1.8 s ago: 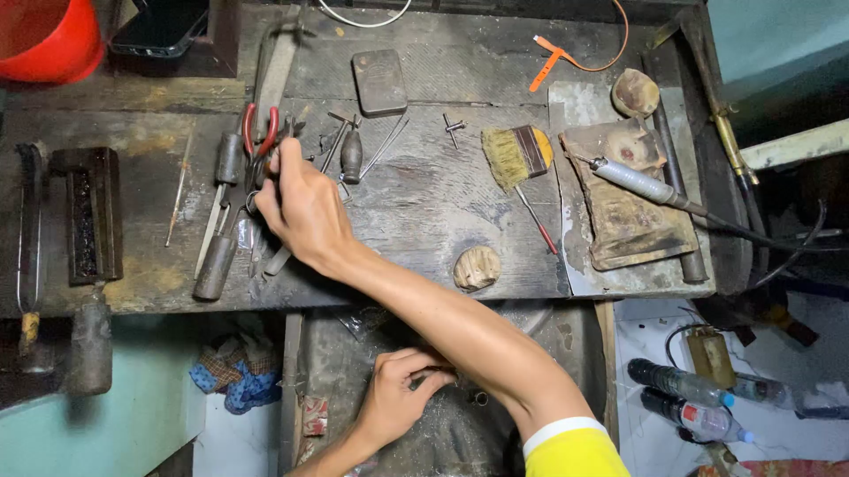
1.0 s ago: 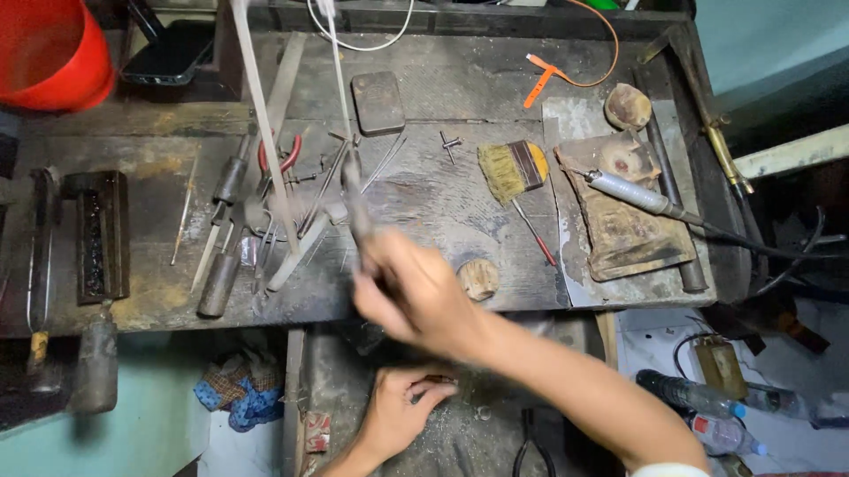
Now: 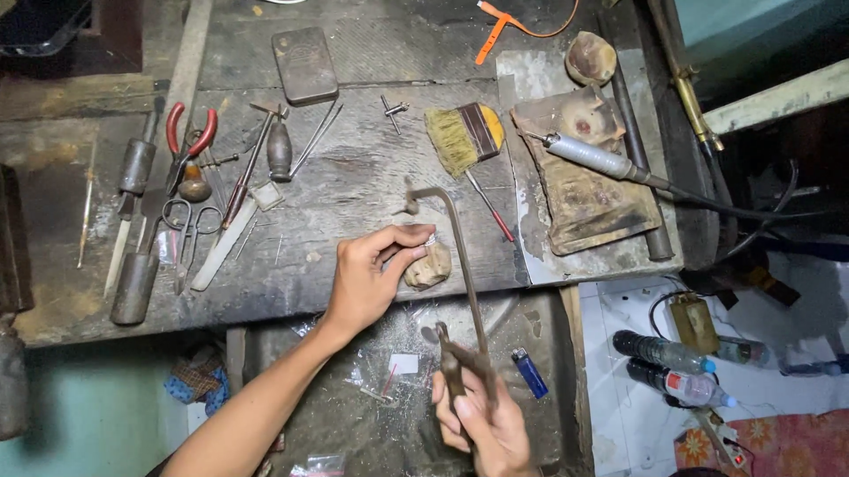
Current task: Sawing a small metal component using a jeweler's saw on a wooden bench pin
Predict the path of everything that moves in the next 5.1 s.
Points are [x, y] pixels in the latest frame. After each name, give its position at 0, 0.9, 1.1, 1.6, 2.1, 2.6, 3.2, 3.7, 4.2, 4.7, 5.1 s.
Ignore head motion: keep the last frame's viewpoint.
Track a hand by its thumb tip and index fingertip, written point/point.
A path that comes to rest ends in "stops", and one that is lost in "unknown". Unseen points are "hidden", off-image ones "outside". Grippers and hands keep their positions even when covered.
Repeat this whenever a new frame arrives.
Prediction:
jeweler's saw: [474, 305] [419, 271] [414, 267] [413, 266] [412, 268] [411, 268] [490, 267] [477, 284] [445, 289] stops
left hand: [423, 249]/[425, 242] [410, 246]/[412, 251] [408, 244]/[417, 247] [402, 244]/[411, 249] [399, 245]/[416, 243] [399, 245]/[408, 252] [422, 253]/[422, 235] [428, 258]/[428, 248] [424, 250]/[420, 251] [422, 248]/[415, 253] [417, 245]/[418, 250]
right hand: [457, 402]/[453, 349] [450, 340]/[452, 310] [448, 336]/[447, 305] [446, 335]/[447, 306] [445, 336]/[445, 306] [445, 336]/[445, 306] [456, 355]/[466, 322] [467, 364]/[465, 356] [454, 364]/[462, 336] stops

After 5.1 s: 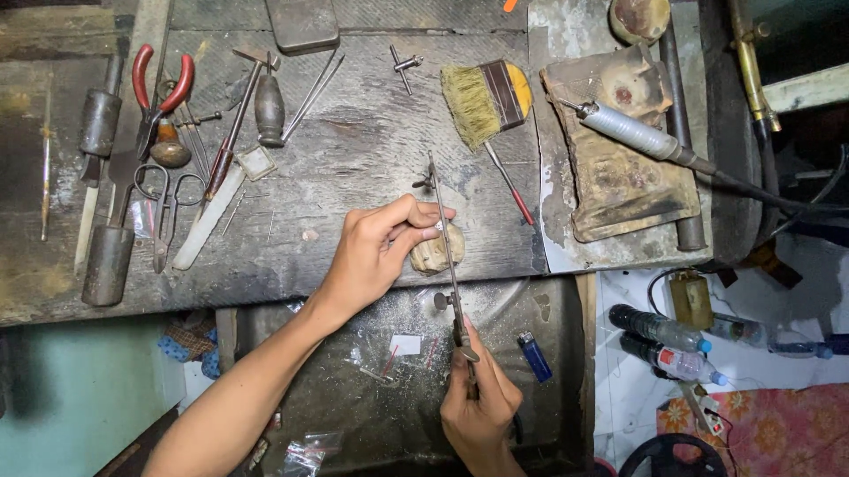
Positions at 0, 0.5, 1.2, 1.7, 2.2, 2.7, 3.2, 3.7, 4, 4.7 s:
jeweler's saw: [451, 274] [452, 275] [441, 276] [442, 275] [441, 276] [441, 275] [442, 260] [445, 247] [451, 268] [471, 272]
left hand: [428, 226]/[428, 232] [433, 227]/[426, 236] [423, 225]/[411, 242] [424, 224]/[412, 243] [423, 223]/[412, 241] [422, 225]/[413, 242] [423, 225]/[412, 242] [425, 224]/[421, 237] stops
right hand: [459, 355]/[468, 324] [459, 354]/[469, 323] [459, 361]/[465, 322] [460, 360]/[465, 323] [457, 358]/[465, 322] [458, 361]/[464, 321] [459, 341]/[463, 307] [458, 329]/[469, 303] [466, 344]/[471, 314] [471, 362]/[483, 339]

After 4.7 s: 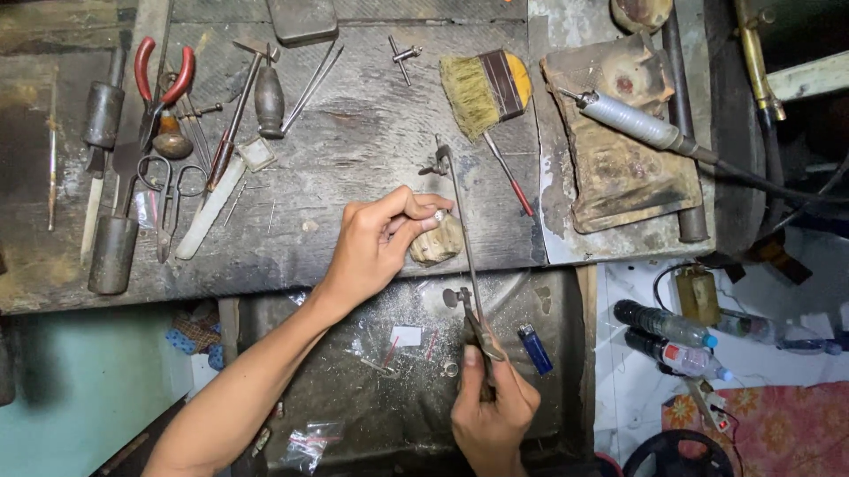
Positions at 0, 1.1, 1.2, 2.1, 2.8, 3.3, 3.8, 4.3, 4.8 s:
left hand: [431, 219]/[419, 230] [434, 223]/[432, 219] stops
right hand: [469, 351]/[481, 328] [467, 347]/[476, 320] [472, 348]/[479, 326] [469, 351]/[483, 331] [462, 347]/[470, 324] [462, 351]/[467, 342] [458, 360]/[462, 350] [463, 355]/[474, 333] [462, 354]/[472, 331]

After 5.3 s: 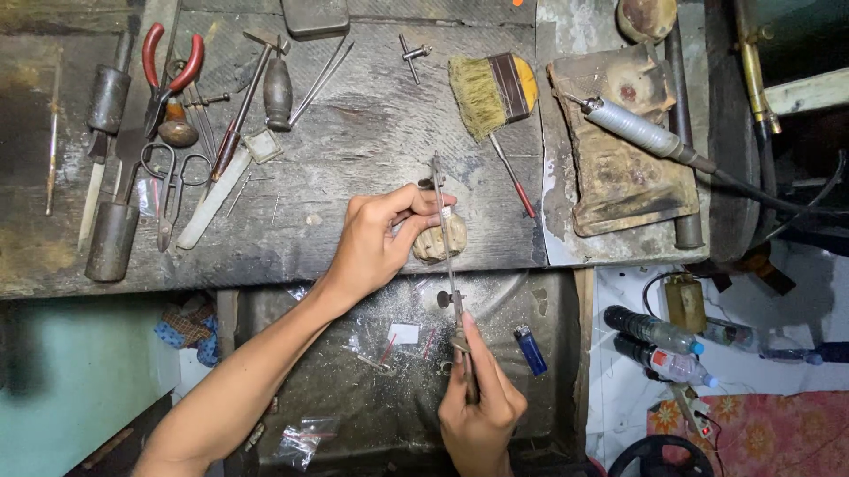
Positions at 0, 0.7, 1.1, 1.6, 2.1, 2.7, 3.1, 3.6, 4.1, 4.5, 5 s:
jeweler's saw: [450, 269] [449, 245] [461, 271] [456, 256] [461, 259] [465, 269] [460, 267] [460, 266] [457, 266] [458, 267] [455, 256]
left hand: [429, 212]/[425, 223] [432, 212]/[431, 220] [432, 211]/[428, 219] [431, 212]/[429, 219] [431, 212]/[430, 217] [436, 220]/[441, 210] [434, 219]/[433, 218] stops
right hand: [464, 353]/[469, 324] [460, 329]/[471, 300] [469, 355]/[477, 326] [464, 345]/[476, 321] [469, 352]/[480, 328] [468, 355]/[485, 335] [468, 355]/[479, 334] [469, 354]/[478, 334] [473, 355]/[477, 327] [471, 355]/[481, 329] [466, 346]/[475, 321]

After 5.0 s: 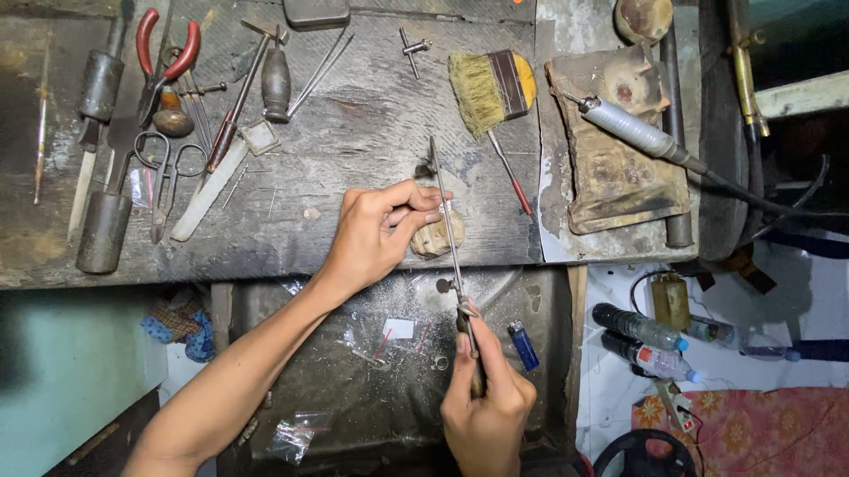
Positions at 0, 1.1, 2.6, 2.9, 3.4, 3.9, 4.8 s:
jeweler's saw: [452, 252] [450, 241] [549, 243] [547, 239] [546, 237] [545, 236] [463, 262]
left hand: [433, 213]/[430, 214] [427, 210]/[430, 213] [434, 203]/[444, 194] [437, 211]/[444, 198] [444, 220]/[444, 203] stops
right hand: [463, 340]/[472, 316] [464, 337]/[472, 306] [502, 354]/[516, 316] [497, 354]/[520, 309] [497, 352]/[522, 307] [490, 353]/[521, 306] [473, 346]/[478, 317]

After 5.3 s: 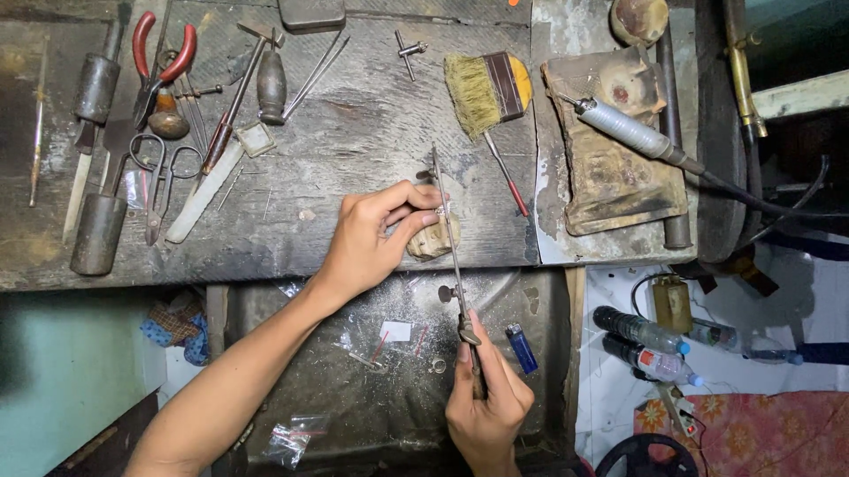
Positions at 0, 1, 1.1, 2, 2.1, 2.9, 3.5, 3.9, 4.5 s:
jeweler's saw: [455, 264] [447, 265] [450, 265] [452, 247] [452, 238] [469, 255] [451, 236] [455, 250] [467, 256]
right hand: [466, 348]/[472, 319] [457, 350]/[468, 320] [459, 351]/[470, 324] [457, 332]/[472, 309] [456, 325]/[472, 298] [467, 346]/[479, 325] [451, 322]/[466, 298] [453, 337]/[457, 323] [457, 344]/[466, 315]

